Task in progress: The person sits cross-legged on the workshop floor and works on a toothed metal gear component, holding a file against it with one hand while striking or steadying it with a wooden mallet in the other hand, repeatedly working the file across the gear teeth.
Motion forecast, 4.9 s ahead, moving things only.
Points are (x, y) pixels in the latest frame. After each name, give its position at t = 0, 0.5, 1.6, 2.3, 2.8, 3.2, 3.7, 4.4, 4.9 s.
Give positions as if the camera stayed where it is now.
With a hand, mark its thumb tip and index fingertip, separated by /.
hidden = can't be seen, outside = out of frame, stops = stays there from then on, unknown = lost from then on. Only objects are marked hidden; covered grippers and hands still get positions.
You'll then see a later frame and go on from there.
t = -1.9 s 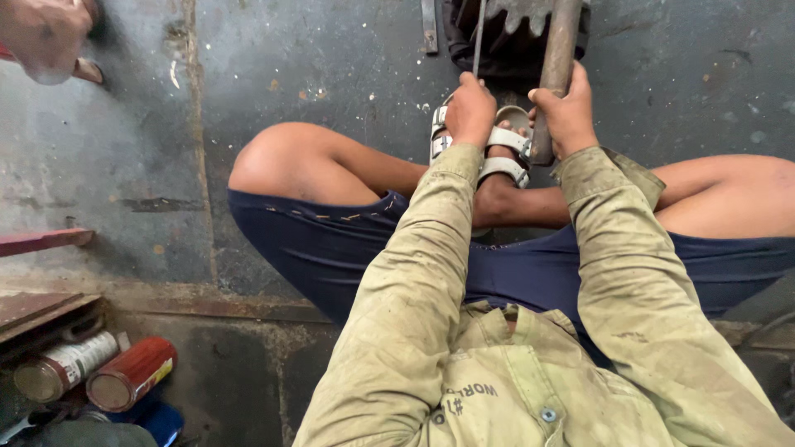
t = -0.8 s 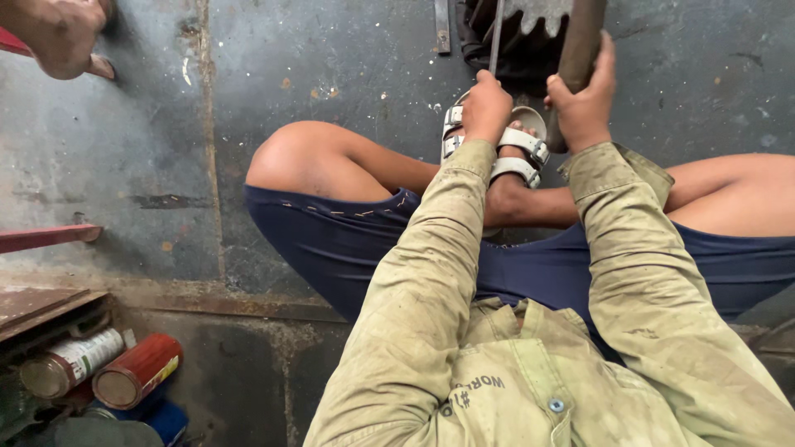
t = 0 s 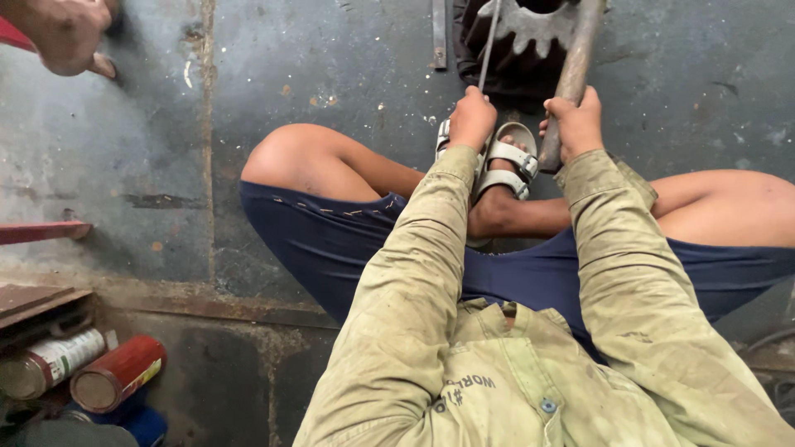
flat metal file: (489, 42) (486, 46) (462, 57) (477, 52) (480, 53) (477, 53) (473, 60) (491, 57) (479, 56)
wooden-handled hammer: (575, 67) (572, 78) (539, 81) (580, 50) (569, 54) (552, 57) (539, 62) (543, 73) (548, 73)
left hand: (485, 95)/(476, 97) (493, 83)/(493, 84) (460, 91)/(444, 88) (475, 91)/(459, 95) (480, 88)/(463, 94) (478, 95)/(460, 96) (473, 94)/(454, 96) (487, 38)/(499, 45) (480, 78)/(464, 77)
right hand: (554, 99)/(569, 87) (551, 98)/(559, 96) (522, 107)/(535, 95) (552, 59)/(589, 23) (543, 68)/(563, 41) (534, 70)/(550, 44) (523, 75)/(541, 53) (526, 100)/(546, 86) (530, 96)/(545, 82)

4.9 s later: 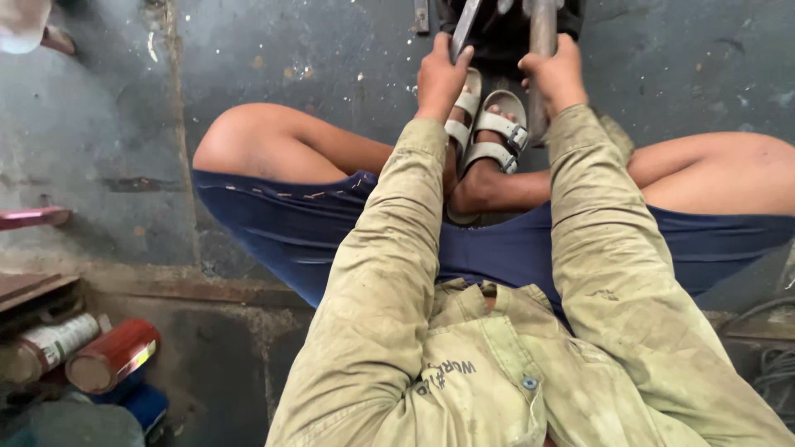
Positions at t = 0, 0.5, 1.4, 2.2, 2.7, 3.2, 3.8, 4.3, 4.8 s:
flat metal file: (468, 17) (462, 22) (450, 20) (504, 28) (478, 25) (477, 33) (513, 18) (470, 18) (469, 27)
wooden-handled hammer: (543, 35) (540, 37) (536, 42) (533, 46) (580, 45) (545, 29) (551, 30) (544, 36) hidden
left hand: (469, 42)/(453, 42) (457, 50)/(449, 62) (463, 31)/(445, 30) (496, 24)/(515, 16) (480, 66)/(466, 74) (482, 66)/(472, 74) outside/(521, 6) (477, 37)/(470, 52) (469, 59)/(460, 61)

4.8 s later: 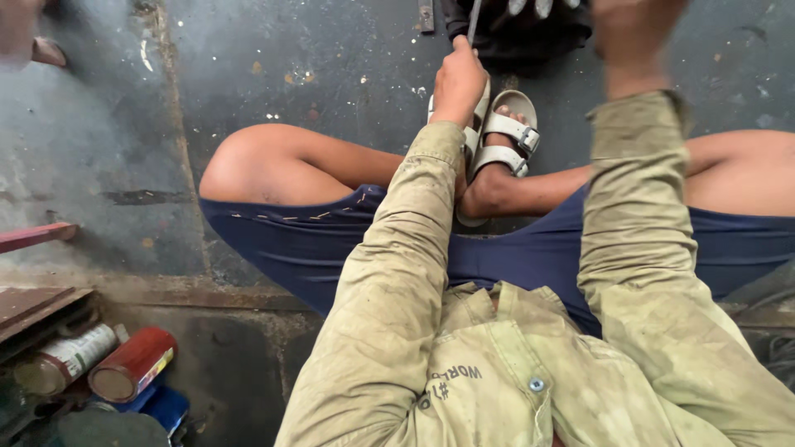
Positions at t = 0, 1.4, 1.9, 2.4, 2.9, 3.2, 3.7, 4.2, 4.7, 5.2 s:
flat metal file: (475, 16) (489, 26) (484, 21) (476, 25) (456, 18) (454, 26) (460, 34) (456, 30) (461, 31) (462, 26)
wooden-handled hammer: hidden (551, 40) (550, 40) (566, 45) (569, 22) (595, 51) (550, 56) (540, 31) (545, 42) (545, 34)
left hand: (474, 50)/(465, 52) (482, 25)/(501, 23) (481, 0)/(494, 8) (489, 36)/(463, 16) (456, 68)/(442, 54) (466, 60)/(443, 61) (462, 47)/(452, 57) stops
right hand: (586, 6)/(601, 2) (530, 58)/(547, 38) (532, 61)/(547, 38) (553, 32)/(562, 23) (562, 27)/outside outside (543, 21)/(549, 21) (540, 16)/(547, 16) (532, 23)/(543, 15) (525, 28)/(544, 6)

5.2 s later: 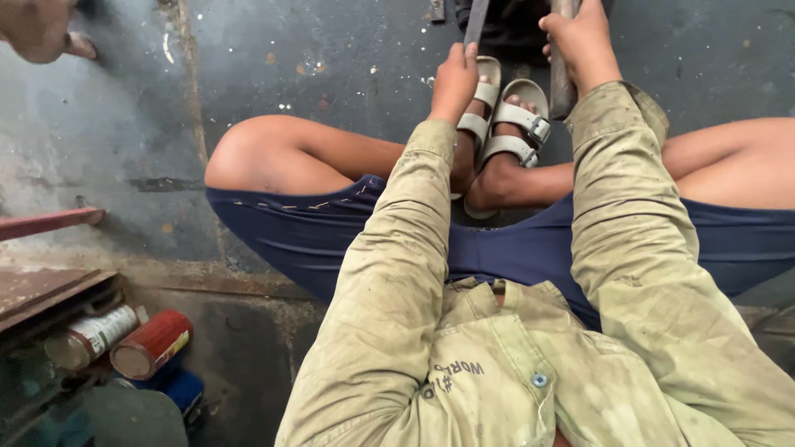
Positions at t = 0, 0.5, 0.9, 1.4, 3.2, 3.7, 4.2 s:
flat metal file: (477, 17) (465, 23) (471, 8) outside outside outside outside
wooden-handled hammer: (563, 25) (547, 25) (549, 12) outside outside outside outside
left hand: (474, 40)/(467, 52) (461, 61)/(460, 75) (469, 62)/(455, 68) (498, 39)/(482, 14) unknown
right hand: (542, 19)/outside (526, 25)/(549, 1) (525, 27)/(546, 7) (530, 31)/(534, 21) (529, 13)/(513, 18) (528, 12)/(518, 9) (530, 15)/(505, 13)

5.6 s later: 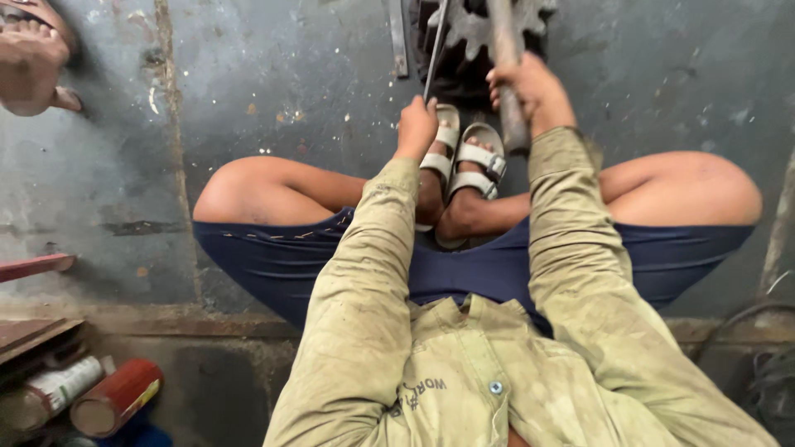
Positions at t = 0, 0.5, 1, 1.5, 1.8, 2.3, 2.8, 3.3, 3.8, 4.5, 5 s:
flat metal file: (437, 45) (446, 56) (438, 46) (436, 50) (438, 46) (455, 40) (469, 19) (461, 39) (452, 21) (443, 40) (436, 39)
wooden-handled hammer: (506, 52) (520, 54) (508, 60) (506, 68) (527, 54) (528, 34) (536, 17) (531, 34) (521, 38) (500, 35) (531, 37)
left hand: (439, 95)/(430, 106) (442, 98)/(434, 108) (445, 92)/(434, 95) (437, 88)/(429, 95) (436, 90)/(429, 95) (438, 91)/(434, 95) (460, 68)/(450, 67) (457, 81)/(446, 83) (452, 61)/(441, 63) (432, 90)/(425, 93) (435, 79)/(424, 87)
right hand: (496, 69)/(504, 56) (520, 56)/(540, 23) (498, 82)/(506, 69) (493, 83)/(501, 74) (504, 65)/(520, 35) (509, 71)/(521, 41) (516, 58)/(530, 40) (509, 67)/(528, 50) (500, 79)/(511, 62) (502, 62)/(525, 27) (514, 59)/(532, 26)

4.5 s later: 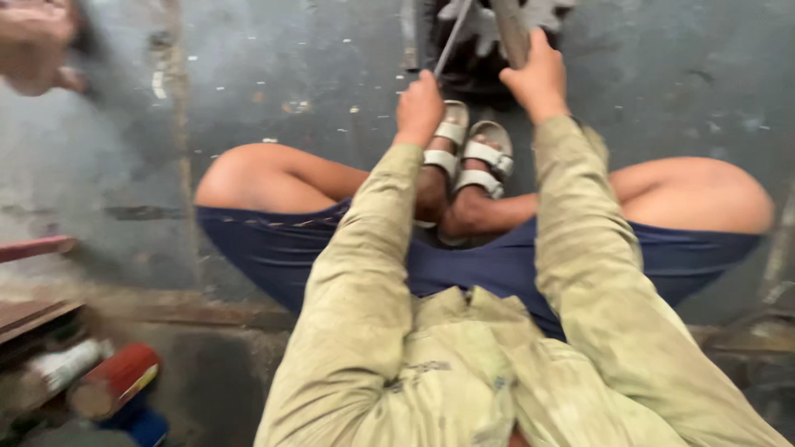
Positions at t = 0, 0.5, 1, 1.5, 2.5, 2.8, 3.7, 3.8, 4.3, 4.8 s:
flat metal file: (453, 35) (446, 34) (445, 27) (436, 21) (470, 14) (449, 26) (477, 34) (481, 29) (481, 25) (486, 35)
wooden-handled hammer: (512, 32) (543, 36) (549, 32) (570, 36) (533, 36) (496, 55) (515, 59) (514, 57) (520, 60) (522, 68)
left hand: (439, 86)/(432, 88) (443, 75)/(431, 82) (431, 56)/(420, 57) (415, 40)/(412, 41) (416, 51)/(417, 49) (419, 47)/(420, 45) (485, 27)/(495, 25) (485, 20)/(495, 20) outside/(486, 6) (484, 11)/(488, 17)
right hand: (512, 61)/(537, 26) (525, 58)/(545, 25) (520, 64)/(546, 30) (534, 61)/(573, 19) (509, 92)/(526, 66) (498, 105)/(518, 84) (497, 101)/(512, 85) (497, 100)/(511, 86) (501, 99)/(516, 83) (503, 100)/(517, 83)

